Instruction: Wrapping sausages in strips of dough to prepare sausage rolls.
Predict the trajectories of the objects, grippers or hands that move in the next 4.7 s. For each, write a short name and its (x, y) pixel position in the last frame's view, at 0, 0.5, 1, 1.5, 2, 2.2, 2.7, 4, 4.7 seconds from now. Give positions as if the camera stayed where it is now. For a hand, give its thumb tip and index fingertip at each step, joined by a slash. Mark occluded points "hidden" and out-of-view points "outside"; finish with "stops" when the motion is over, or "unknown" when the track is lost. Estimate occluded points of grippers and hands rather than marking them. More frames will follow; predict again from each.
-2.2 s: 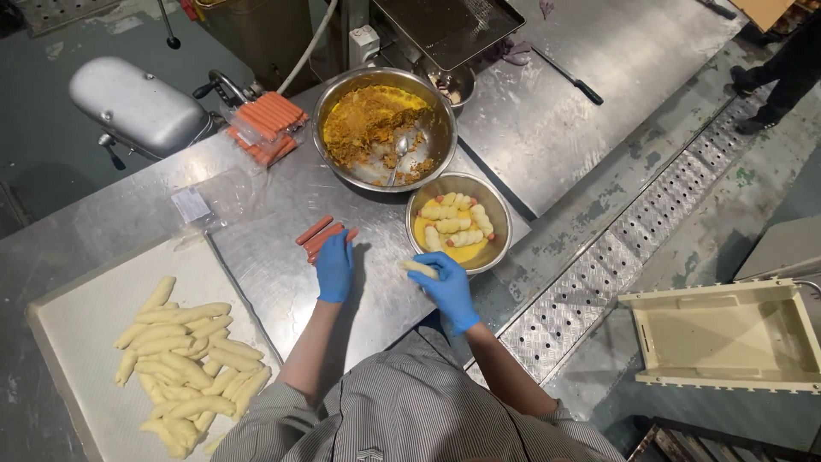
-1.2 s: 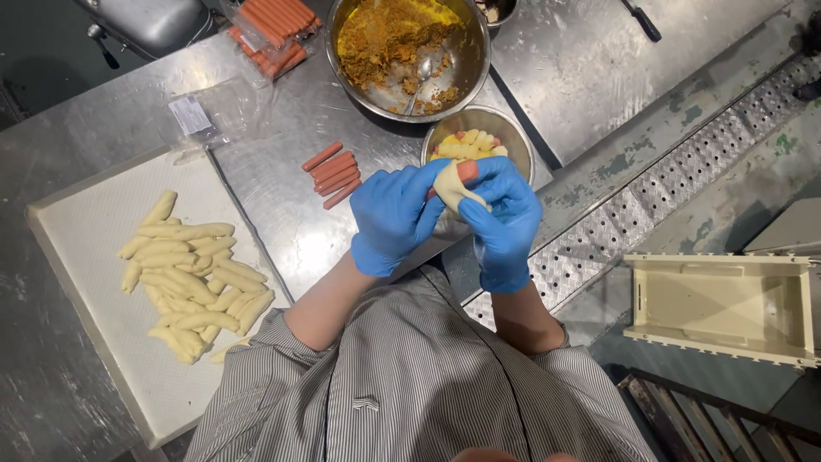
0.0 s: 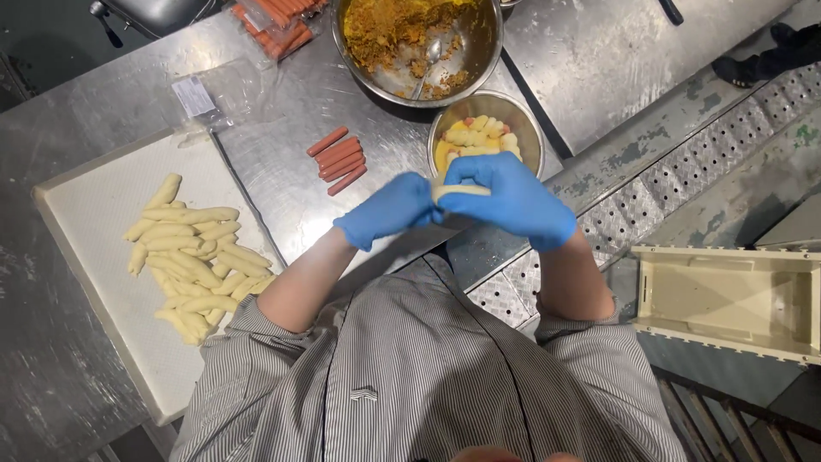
pink sausage: (438, 215) (444, 261) (399, 173) (399, 135) (424, 171) (428, 268) (427, 226) (407, 201) (420, 196)
pale dough strip: (458, 191) (437, 226) (405, 178) (398, 142) (416, 180) (433, 265) (405, 218) (396, 207) (412, 206)
left hand: (443, 195)/(438, 220) (431, 271)/(417, 277) (376, 179)/(384, 205) (398, 173)/(392, 159) (402, 207)/(414, 213) (409, 269)/(405, 266) (435, 242)/(449, 204) (421, 224)/(426, 218) (441, 214)/(433, 181)
right hand: (447, 195)/(443, 201) (442, 215)/(413, 214) (408, 244)/(423, 254) (409, 196)/(421, 173) (424, 237)/(413, 237) (422, 242)/(428, 256) (411, 205)/(413, 193) (430, 212)/(429, 196) (425, 208)/(433, 202)

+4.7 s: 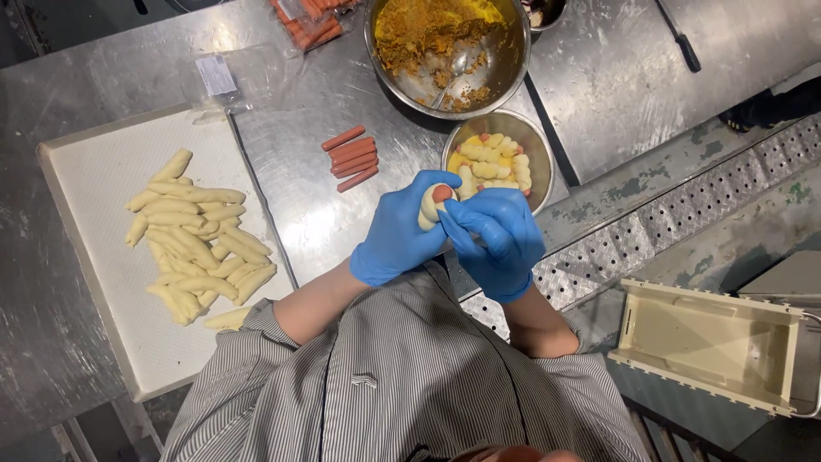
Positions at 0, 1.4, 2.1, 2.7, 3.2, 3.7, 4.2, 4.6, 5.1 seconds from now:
pink sausage: (439, 198) (450, 205) (482, 218) (500, 191) (457, 186) stops
pale dough strip: (431, 207) (441, 214) (474, 221) (500, 191) (457, 185) stops
pale dough strip: hidden hidden hidden hidden hidden hidden (319, 205) (359, 228) (349, 239)
left hand: (457, 218)/(453, 184) (461, 230)/(462, 205) (479, 237)/(475, 211) (351, 200)/(350, 202) (291, 222)/(292, 224) (186, 186)/(165, 191) (327, 208)/(319, 188) (344, 195)/(365, 193) (272, 168)/(286, 207)
right hand: (443, 210)/(453, 205) (448, 213)/(463, 201) (478, 221)/(474, 211) (478, 201)/(478, 190) (380, 209)/(372, 197) (387, 218)/(380, 206) (363, 215)/(361, 181) (356, 238)/(345, 226) (371, 258)/(367, 248)

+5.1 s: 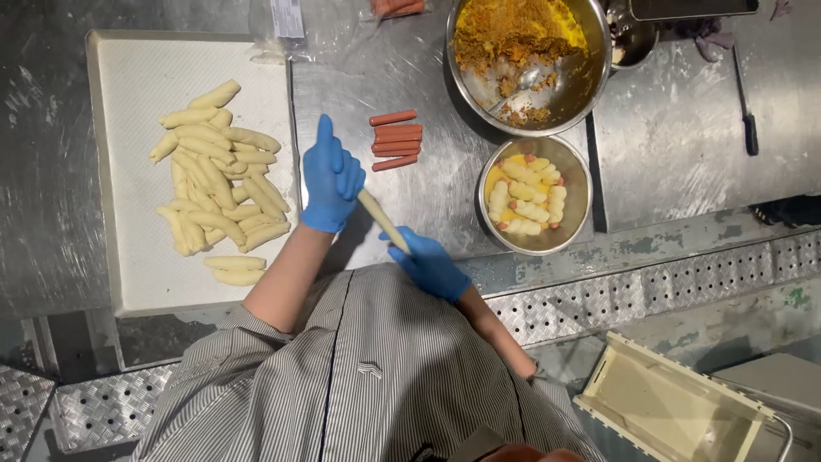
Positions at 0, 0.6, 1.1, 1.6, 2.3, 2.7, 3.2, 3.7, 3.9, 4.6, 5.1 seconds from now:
pink sausage: (394, 163) (394, 163) (434, 149) (477, 189) (448, 172) (444, 281) (456, 275) (449, 201) (445, 241) (465, 191) (454, 200)
pale dough strip: (381, 218) (422, 202) (464, 197) (488, 205) (463, 202) (458, 253) (455, 269) (454, 206) (454, 230) (461, 191) (440, 193)
left hand: (331, 125)/(333, 169) (426, 159)/(442, 182) (438, 155)/(437, 144) (465, 205)/(496, 183) (440, 165)/(443, 192) (436, 285)/(448, 279) (443, 244)/(440, 267) (423, 186)/(424, 213) (437, 260)/(419, 260) (430, 182)/(439, 208) (472, 211)/(453, 139)
right hand: (393, 242)/(391, 231) (419, 222)/(414, 212) (460, 205)/(473, 182) (498, 198)/(497, 198) (474, 245)/(468, 265) (478, 207)/(469, 216) (460, 247)/(445, 250) (436, 243)/(424, 208) (443, 224)/(429, 191) (453, 240)/(454, 241) (445, 191)/(440, 179)

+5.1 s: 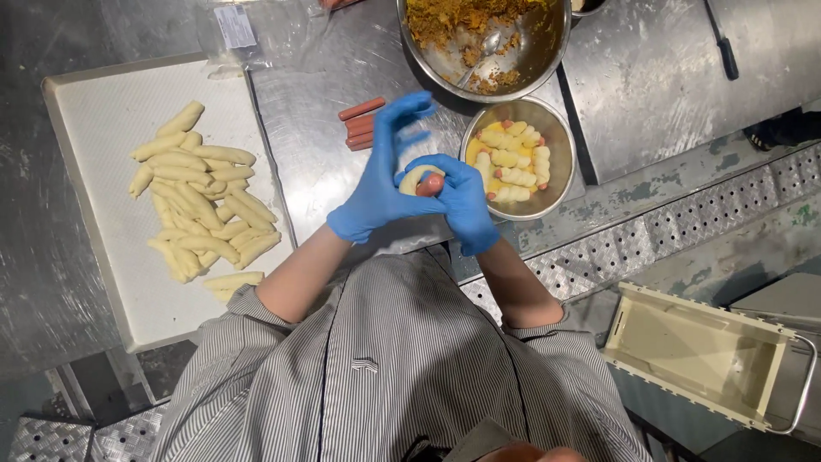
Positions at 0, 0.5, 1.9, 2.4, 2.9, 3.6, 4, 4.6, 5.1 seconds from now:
pink sausage: (430, 184) (428, 175) (435, 167) (451, 167) (472, 180) (468, 228) (557, 167) (523, 166) (523, 166)
pale dough strip: (416, 180) (417, 187) (426, 177) (443, 179) (463, 187) (463, 229) (556, 168) (521, 166) (521, 166)
left hand: (448, 191)/(415, 123) (411, 179)/(435, 175) (442, 178)/(440, 160) (461, 182)/(453, 166) (491, 202)/(478, 179) (486, 223)/(485, 218) (482, 222)/(479, 180) (206, 141)/(199, 135) (183, 121)/(176, 120)
right hand: (421, 177)/(414, 166) (445, 175)/(446, 163) (435, 183)/(445, 171) (455, 182)/(466, 177) (464, 193)/(493, 185) (485, 213)/(462, 202) (545, 180)/(560, 167) (440, 178)/(445, 160) (410, 210)/(409, 190)

